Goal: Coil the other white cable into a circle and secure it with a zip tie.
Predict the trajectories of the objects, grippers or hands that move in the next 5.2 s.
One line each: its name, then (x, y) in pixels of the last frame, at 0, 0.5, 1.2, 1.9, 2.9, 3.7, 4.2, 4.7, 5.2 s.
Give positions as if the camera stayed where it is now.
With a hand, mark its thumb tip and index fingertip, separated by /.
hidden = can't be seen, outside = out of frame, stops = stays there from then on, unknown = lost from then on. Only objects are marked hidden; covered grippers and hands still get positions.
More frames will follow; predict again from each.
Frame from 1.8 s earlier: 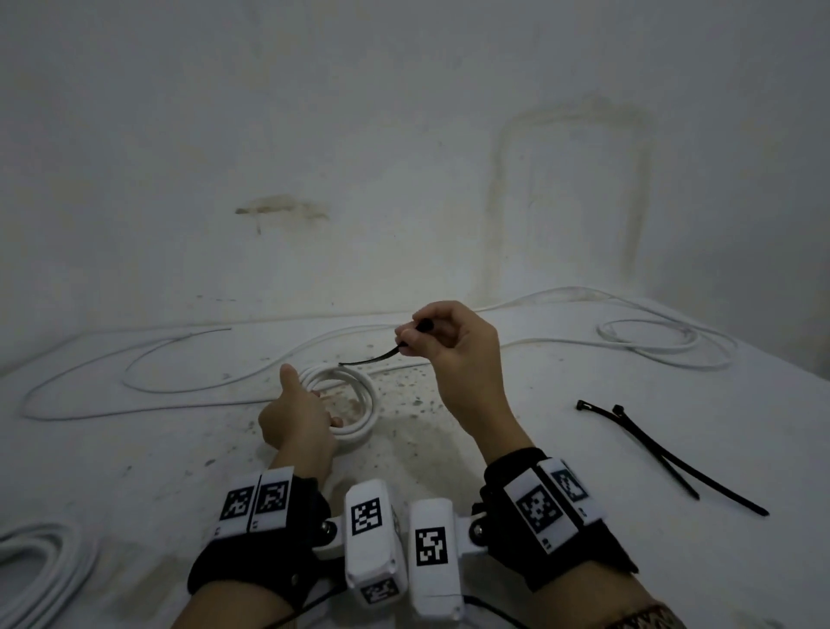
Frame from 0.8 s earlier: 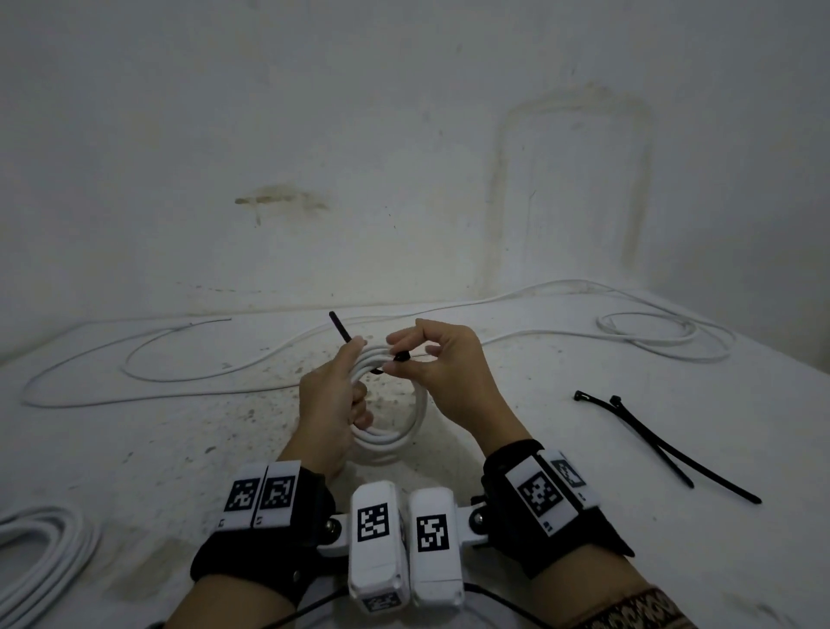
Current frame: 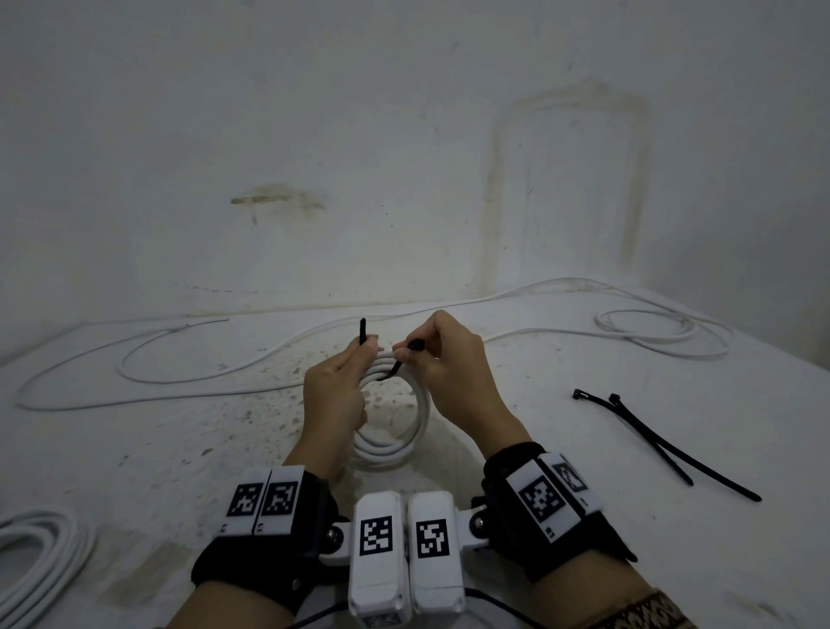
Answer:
black zip tie: (392, 372) (390, 376) (386, 379) (395, 378) (402, 377) (409, 371) (410, 369) (405, 384) (410, 368)
left hand: (369, 339)/(376, 333) (373, 335)/(370, 316) (360, 335)/(330, 314) (372, 342)/(367, 318) (384, 351)/(383, 323) (386, 348)/(398, 341) (384, 348)/(389, 335) (408, 361)/(402, 332) (415, 357)/(426, 346)
right hand: (401, 350)/(413, 348) (400, 346)/(403, 333) (390, 370)/(403, 366) (400, 348)/(405, 328) (402, 344)/(399, 327) (412, 339)/(406, 339) (412, 345)/(413, 352) (411, 350)/(415, 361) (428, 335)/(425, 341)

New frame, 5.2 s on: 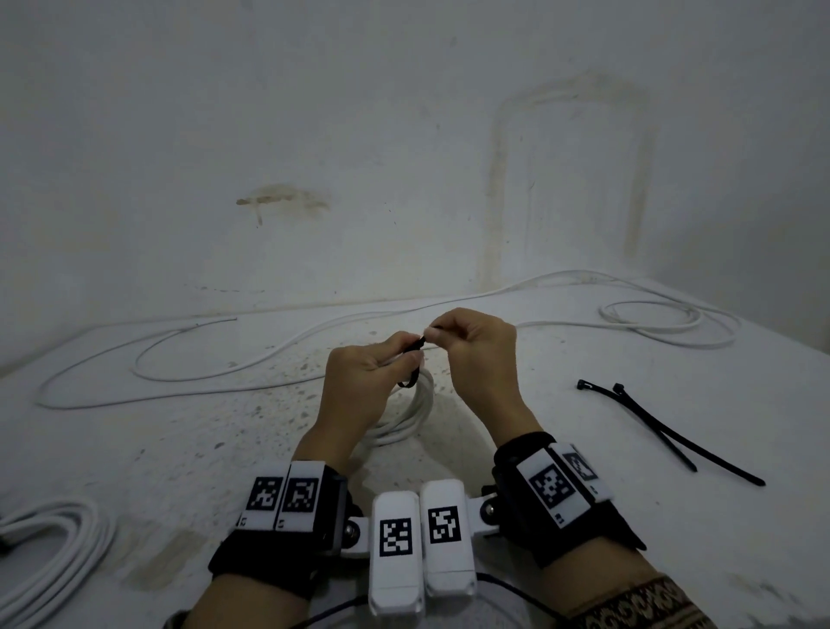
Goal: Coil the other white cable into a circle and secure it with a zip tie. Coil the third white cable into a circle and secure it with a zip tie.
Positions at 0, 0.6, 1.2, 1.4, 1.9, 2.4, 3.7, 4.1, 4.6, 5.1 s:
white cable: (406, 412) (399, 414) (346, 374) (238, 369) (9, 563) (29, 506) stops
black zip tie: (414, 361) (419, 345) (320, 300) (187, 300) outside hidden outside outside outside hidden
white cable: (534, 324) (534, 324) (534, 324) (534, 324) (534, 324) (534, 324) (371, 203) (375, 187) (288, 311) (307, 283)
left hand: (419, 350)/(429, 339) (408, 362)/(417, 349) (321, 305)/(332, 324) (200, 314)/(210, 333) outside (144, 413)/(127, 413) (282, 292)/(297, 308) (304, 283)/(317, 278) (278, 290)/(295, 300) (276, 302)/(279, 312)
right hand: (431, 328)/(428, 334) (442, 314)/(440, 317) (362, 342)/(350, 333) (258, 327)/(259, 337) (18, 496)/(49, 485) (252, 390)/(274, 373) (397, 313)/(395, 302) (303, 328)/(297, 343) (319, 318)/(316, 316) (355, 286)/(350, 297)

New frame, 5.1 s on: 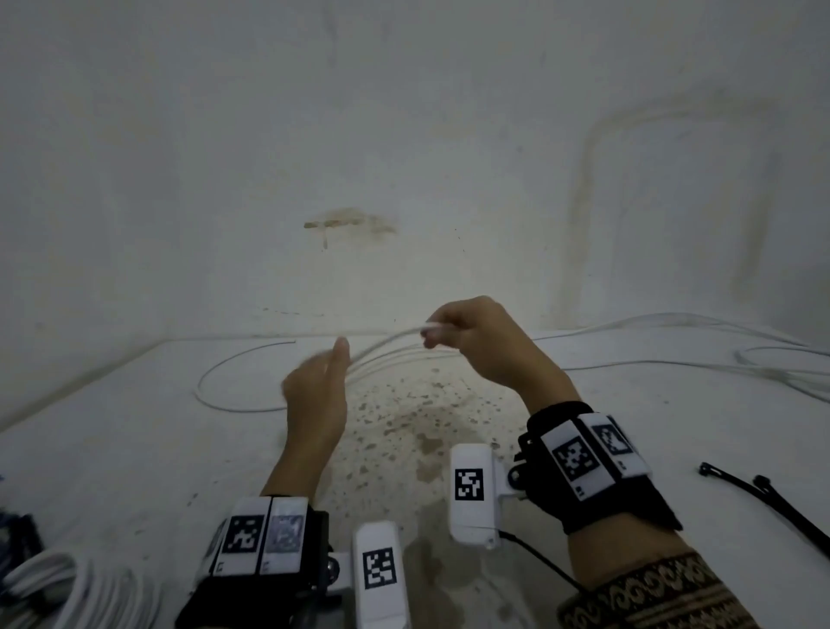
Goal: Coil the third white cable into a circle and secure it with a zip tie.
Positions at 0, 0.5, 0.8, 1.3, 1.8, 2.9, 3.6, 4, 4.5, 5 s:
white cable: (392, 338) (423, 301) (417, 323) (392, 361) (402, 412) (371, 368) (413, 466) (453, 453) (426, 344) (386, 352)
left hand: (344, 342)/(345, 351) (370, 382)/(394, 367) (395, 395)/(402, 353) (345, 335)/(358, 361) (372, 355)/(372, 372) (324, 342)/(316, 371) (388, 400)/(384, 404) (407, 403)/(416, 359) (388, 347)/(417, 340) (360, 329)/(385, 337)
right hand: (432, 330)/(426, 342) (451, 320)/(446, 332) (444, 326)/(440, 335) (402, 393)/(405, 358) (400, 356)/(389, 366) (397, 365)/(395, 365) (387, 397)/(396, 415) (416, 396)/(437, 417) (444, 293)/(462, 327) (413, 310)/(434, 335)

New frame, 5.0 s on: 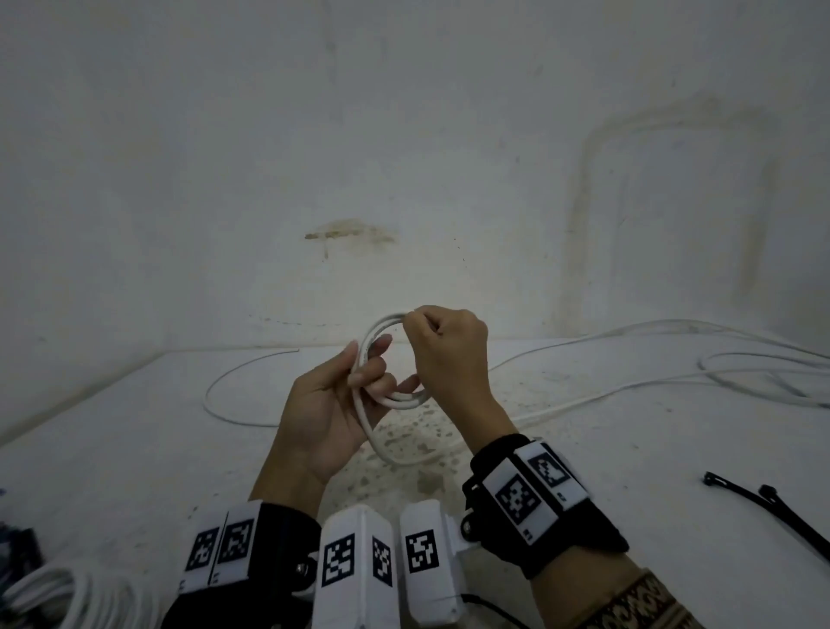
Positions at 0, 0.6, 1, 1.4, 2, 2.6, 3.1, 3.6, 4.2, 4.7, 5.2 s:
white cable: (384, 363) (337, 363) (374, 402) (395, 420) (429, 452) (429, 385) (389, 384) (377, 392) (331, 369) (377, 396) (400, 420)
left hand: (359, 339)/(384, 347) (290, 344)/(294, 378) (336, 370)/(331, 389) (365, 381)/(359, 396) (382, 389)/(389, 370) (368, 363)/(397, 371) (361, 373)/(398, 369) (337, 359)/(340, 384) (283, 358)/(293, 386) (337, 368)/(336, 385) (371, 372)/(367, 394)
right hand: (412, 320)/(433, 344) (378, 409)/(393, 420) (422, 372)/(412, 375) (409, 403)/(404, 408) (423, 410)/(429, 408) (428, 338)/(447, 350) (421, 351)/(429, 362) (380, 359)/(391, 377) (383, 403)/(399, 446) (407, 369)/(404, 372) (404, 391)/(405, 396)

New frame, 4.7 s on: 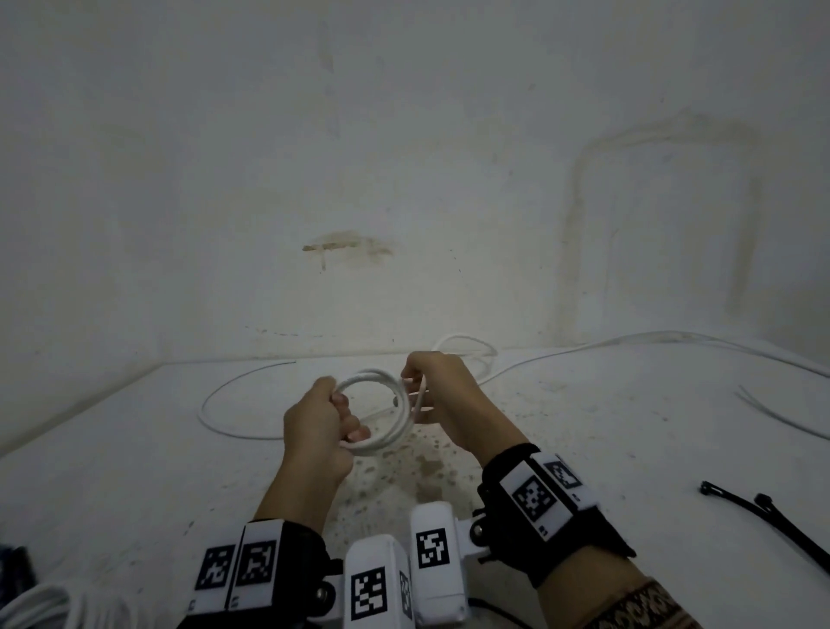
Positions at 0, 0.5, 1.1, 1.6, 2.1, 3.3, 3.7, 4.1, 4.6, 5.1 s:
white cable: (376, 409) (399, 432) (452, 461) (420, 387) (404, 388) (368, 387) (401, 412) (423, 431) (443, 428) (430, 389)
left hand: (335, 381)/(335, 398) (369, 385)/(366, 407) (397, 398)/(415, 342) (365, 366)/(390, 395) (372, 351)/(394, 375) (322, 370)/(322, 395) (365, 372)/(359, 398) (397, 369)/(412, 404) (388, 381)/(377, 411) (413, 381)/(426, 390)
right hand: (405, 382)/(402, 384) (402, 404)/(404, 408) (436, 421)/(437, 423) (421, 351)/(434, 363) (429, 347)/(436, 362) (428, 359)/(425, 352) (417, 354)/(411, 362) (424, 400)/(427, 396) (419, 390)/(424, 398) (442, 353)/(437, 365)

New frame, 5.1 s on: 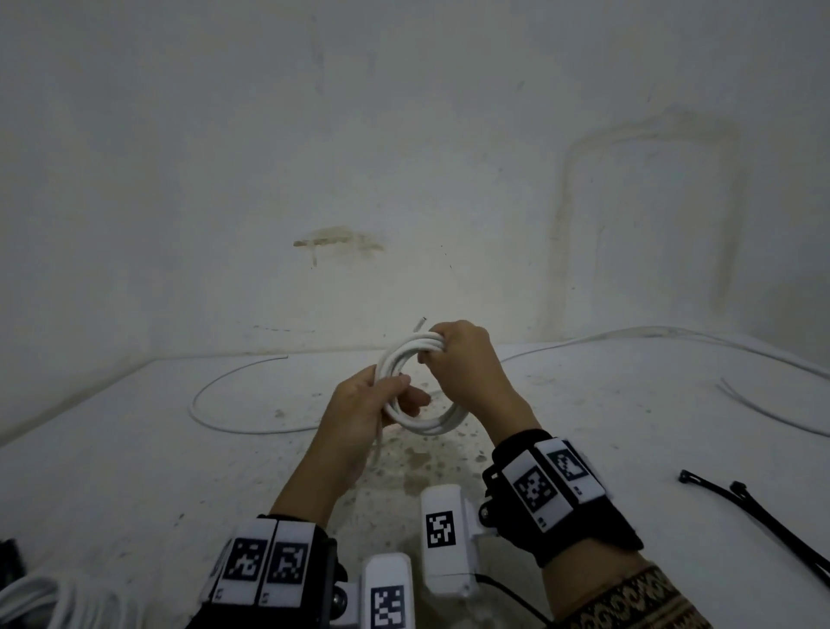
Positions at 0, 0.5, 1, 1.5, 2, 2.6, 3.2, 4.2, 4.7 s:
white cable: (418, 383) (342, 363) (360, 380) (397, 403) (442, 410) (415, 373) (392, 392) (400, 406) (406, 408)
left hand: (401, 375)/(414, 384) (315, 361)/(302, 382) (324, 379)/(324, 368) (370, 385)/(376, 386) (386, 369)/(387, 368) (361, 344)/(401, 363) (360, 365)/(362, 377) (368, 353)/(398, 372) (373, 345)/(389, 399)
right hand: (430, 348)/(425, 359) (394, 366)/(402, 445) (405, 388)/(404, 384) (401, 389)/(401, 387) (443, 378)/(442, 386) (440, 345)/(446, 357) (394, 383)/(398, 378) (396, 377)/(409, 381) (411, 380)/(417, 381)

